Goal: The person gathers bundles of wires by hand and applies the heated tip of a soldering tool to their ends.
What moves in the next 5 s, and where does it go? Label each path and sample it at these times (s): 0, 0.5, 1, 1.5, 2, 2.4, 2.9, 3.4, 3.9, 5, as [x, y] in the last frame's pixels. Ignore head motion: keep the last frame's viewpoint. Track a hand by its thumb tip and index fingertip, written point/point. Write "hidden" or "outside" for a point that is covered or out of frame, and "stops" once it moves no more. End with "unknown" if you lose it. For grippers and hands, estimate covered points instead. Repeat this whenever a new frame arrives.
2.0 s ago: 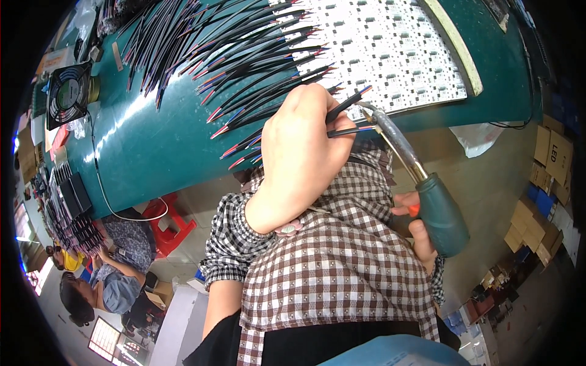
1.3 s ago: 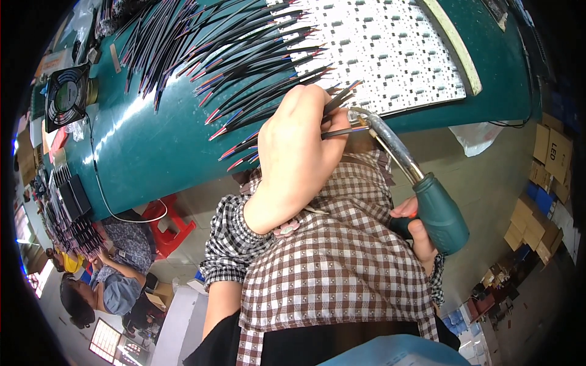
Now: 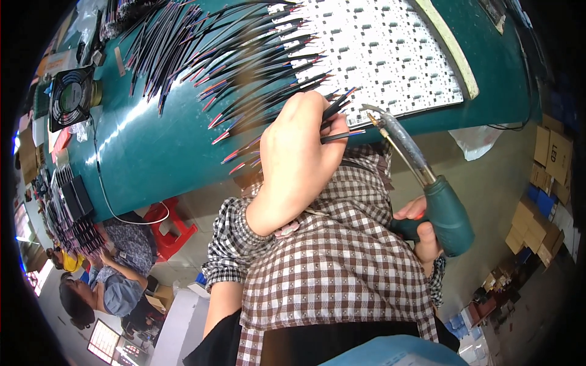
green soldering gun: [438, 196] [491, 153] [495, 130] [497, 110] [493, 93] [488, 87] [488, 44] [490, 48] [497, 109] [494, 108]
bunch of black wires with blue and pink tips: [313, 126] [213, 120] [147, 275] [157, 52] hidden hidden hidden hidden hidden hidden
left hand: [336, 120]/[319, 117] [222, 113]/[240, 102] unknown
right hand: [419, 226]/[408, 210] [499, 172]/[471, 125] [506, 152]/[475, 105] [506, 122]/[477, 87] [502, 102]/[473, 71] [500, 94]/[471, 65] [501, 77]/[474, 53] [502, 82]/[476, 57] [505, 115]/[476, 81] [503, 121]/[476, 87]

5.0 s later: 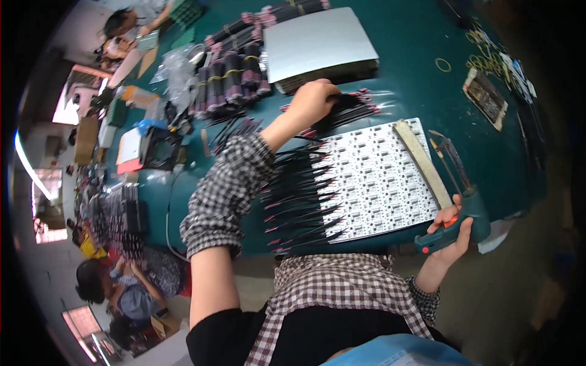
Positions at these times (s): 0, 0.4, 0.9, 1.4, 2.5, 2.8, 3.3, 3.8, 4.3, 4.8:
green soldering gun: [467, 210] [462, 222] [465, 215] [464, 206] [458, 152] [441, 176] [434, 184] [435, 196] [435, 201] [434, 202]
bunch of black wires with red and white tips: [337, 102] [331, 111] [300, 79] [247, 122] [284, 149] [300, 154] [299, 155] [318, 152] [312, 145] [330, 154]
left hand: [336, 101]/[340, 94] [327, 106]/[331, 100] [301, 89]/[305, 74] [255, 100]/[263, 93] [299, 143]/[304, 140] [321, 155]/[321, 150] [314, 150]/[318, 149] [333, 155]/[329, 154] [327, 151]/[323, 149] [344, 154]/[337, 150]
right hand: [472, 220]/[456, 195] [464, 231]/[448, 203] [467, 227]/[453, 200] [466, 220]/[451, 191] [455, 166]/[441, 136] [438, 190]/[432, 168] [429, 200]/[424, 179] [428, 211]/[423, 190] [425, 216]/[425, 195] [422, 219]/[418, 204]

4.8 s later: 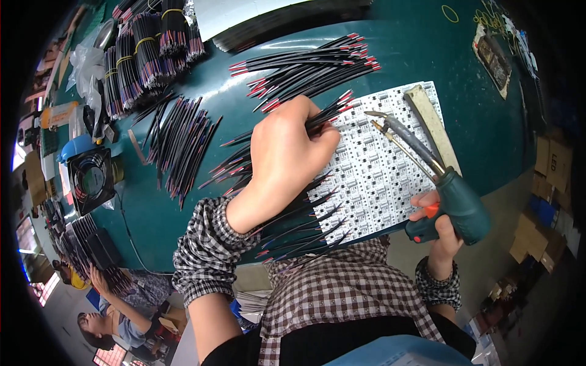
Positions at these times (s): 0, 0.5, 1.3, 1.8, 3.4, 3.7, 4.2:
green soldering gun: [452, 190] [435, 198] [430, 195] stops
right hand: [442, 218]/[427, 187] [420, 223]/[410, 206] [399, 223]/[411, 194] stops

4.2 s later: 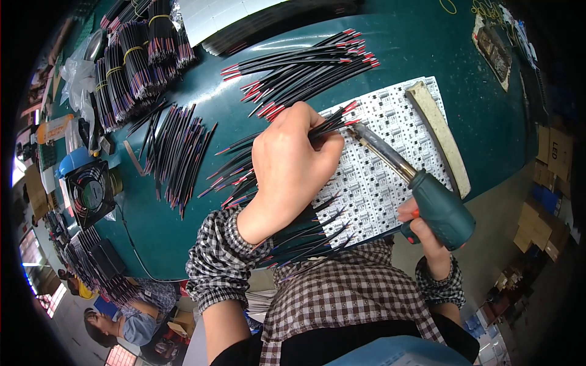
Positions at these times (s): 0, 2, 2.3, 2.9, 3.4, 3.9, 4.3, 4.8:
green soldering gun: [430, 193] [427, 191] [438, 189] [443, 185] [435, 186] [430, 183] [427, 184] [435, 187]
bunch of black wires with red and white tips: hidden [307, 139] [306, 139] [295, 124] [302, 139] stops
right hand: [398, 223]/[410, 190] [397, 220]/[409, 193] [421, 216]/[408, 199] [428, 213]/[420, 175] [405, 217]/[410, 192] [400, 216]/[407, 198] [403, 214]/[408, 197] [408, 219]/[409, 192]

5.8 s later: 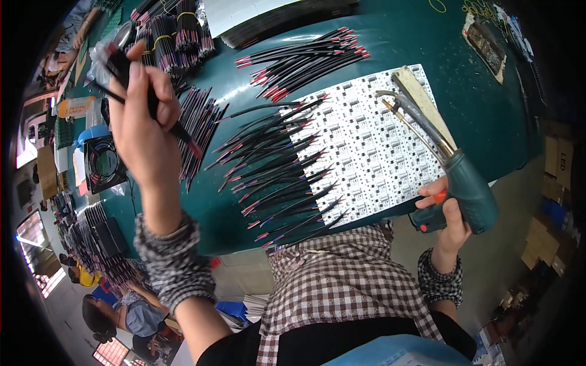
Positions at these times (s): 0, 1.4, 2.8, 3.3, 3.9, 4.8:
green soldering gun: [458, 176] [449, 185] [433, 128] [453, 155] [447, 185] [428, 191]
bunch of black wires with red and white tips: [146, 96] [299, 133] [326, 173] [287, 127] [298, 121] [300, 129]
left hand: [147, 64]/[164, 46] [326, 133]/[314, 129] [361, 170]/[355, 157] [319, 130]/[313, 127] [323, 126]/[309, 123] [324, 132]/[313, 122]
right hand: [449, 200]/[435, 178] [438, 210]/[424, 189] [389, 153]/[402, 120] [445, 176]/[437, 145] [433, 208]/[420, 192] [397, 221]/[416, 177]

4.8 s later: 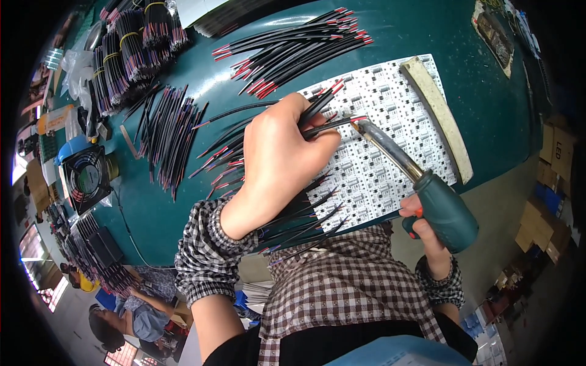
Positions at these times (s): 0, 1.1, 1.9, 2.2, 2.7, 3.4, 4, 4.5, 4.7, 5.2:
green soldering gun: [433, 195] [430, 195] [437, 193] [433, 192] [431, 190] [434, 188] [438, 187] [440, 185] [439, 185] [435, 186]
bunch of black wires with red and white tips: [293, 130] [294, 131] [294, 131] [294, 131] [294, 130] [294, 128] [291, 130] [277, 106] [284, 123] [292, 132]
right hand: [400, 226]/[420, 178] [399, 223]/[417, 177] [409, 223]/[418, 184] [400, 223]/[419, 175] [396, 219]/[414, 174] [400, 218]/[416, 177] [424, 214]/[410, 189] [425, 213]/[410, 191] [425, 215]/[409, 192] [407, 216]/[414, 181]

